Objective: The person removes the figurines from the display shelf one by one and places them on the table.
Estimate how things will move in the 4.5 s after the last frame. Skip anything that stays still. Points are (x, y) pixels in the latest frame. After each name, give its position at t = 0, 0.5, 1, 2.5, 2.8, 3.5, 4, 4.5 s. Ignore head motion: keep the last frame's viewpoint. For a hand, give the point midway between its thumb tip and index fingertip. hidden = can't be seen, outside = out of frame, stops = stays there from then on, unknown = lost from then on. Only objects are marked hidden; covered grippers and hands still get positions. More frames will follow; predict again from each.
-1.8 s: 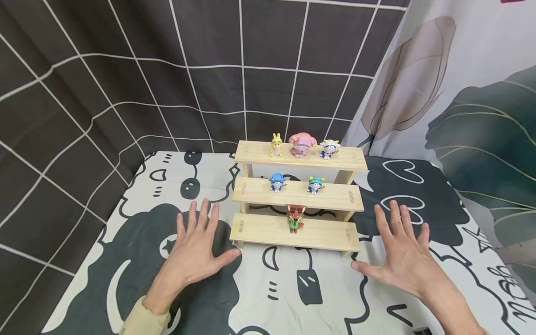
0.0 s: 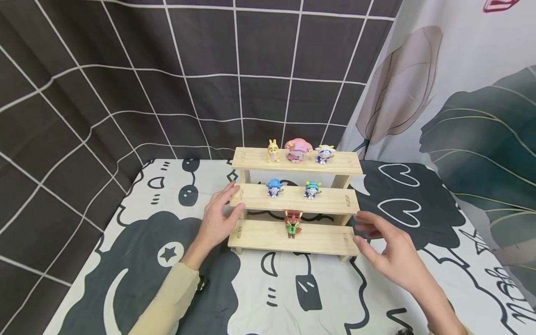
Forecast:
right hand: (361, 228) (365, 213) (365, 198) (349, 163) (347, 159) (342, 152) (337, 151) (333, 152)

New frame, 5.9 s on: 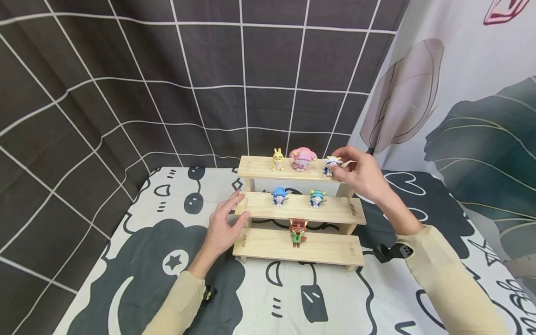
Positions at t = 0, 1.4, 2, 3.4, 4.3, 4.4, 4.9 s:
white and blue figurine: (332, 166) (338, 197) (336, 214) (316, 257) (303, 281) (302, 282) (298, 288)
right hand: (337, 164) (344, 199) (341, 215) (320, 259) (305, 283) (304, 286) (300, 291)

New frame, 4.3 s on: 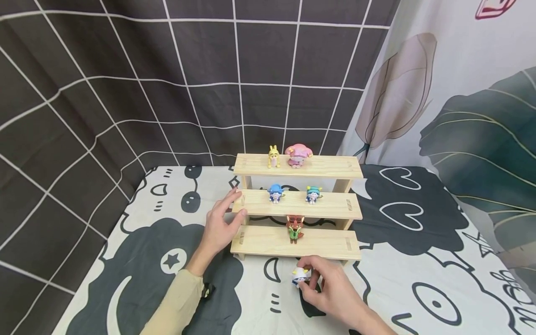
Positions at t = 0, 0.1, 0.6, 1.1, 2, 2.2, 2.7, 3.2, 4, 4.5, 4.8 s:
white and blue figurine: (301, 276) (300, 278) (295, 284) (293, 287) stops
right hand: (303, 279) (301, 281) (297, 287) (295, 290) (296, 293) (295, 292) (308, 277) (324, 250) (331, 219) (332, 201) (331, 194)

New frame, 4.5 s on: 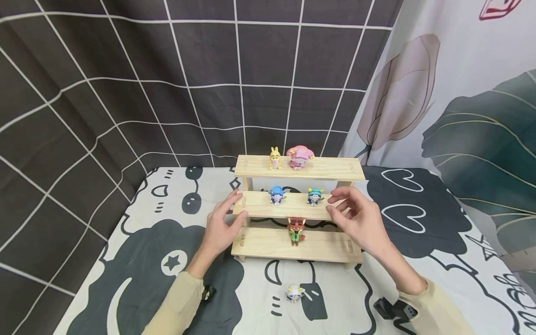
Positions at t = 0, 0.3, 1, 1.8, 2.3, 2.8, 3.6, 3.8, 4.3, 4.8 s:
right hand: (334, 204) (333, 196) (332, 180) (330, 167) (323, 163) (319, 159) (309, 156) (307, 156) stops

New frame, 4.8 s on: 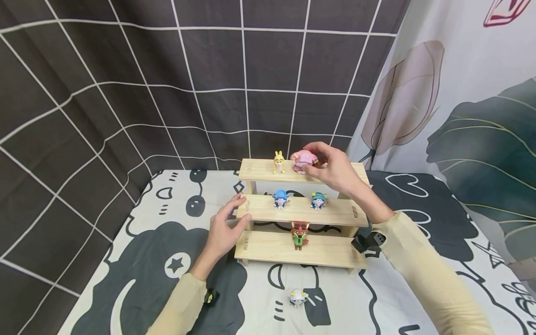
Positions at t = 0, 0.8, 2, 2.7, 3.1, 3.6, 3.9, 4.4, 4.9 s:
pink figurine: (304, 161) (307, 163) (316, 182) (319, 202) (320, 214) (323, 227) (326, 233) (332, 246) (334, 261)
right hand: (308, 160) (310, 161) (320, 183) (324, 204) (325, 215) (328, 228) (331, 235) (336, 248) (337, 264)

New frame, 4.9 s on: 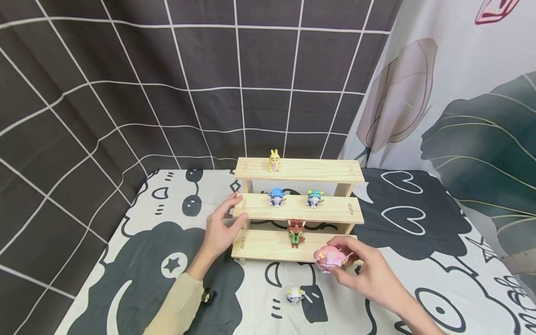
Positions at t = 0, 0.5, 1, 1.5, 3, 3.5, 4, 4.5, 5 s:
pink figurine: (330, 259) (329, 269) (330, 276) (327, 283) (323, 295) stops
right hand: (333, 261) (333, 272) (333, 279) (332, 286) (327, 301) (326, 300) (333, 292) (333, 265) (325, 239)

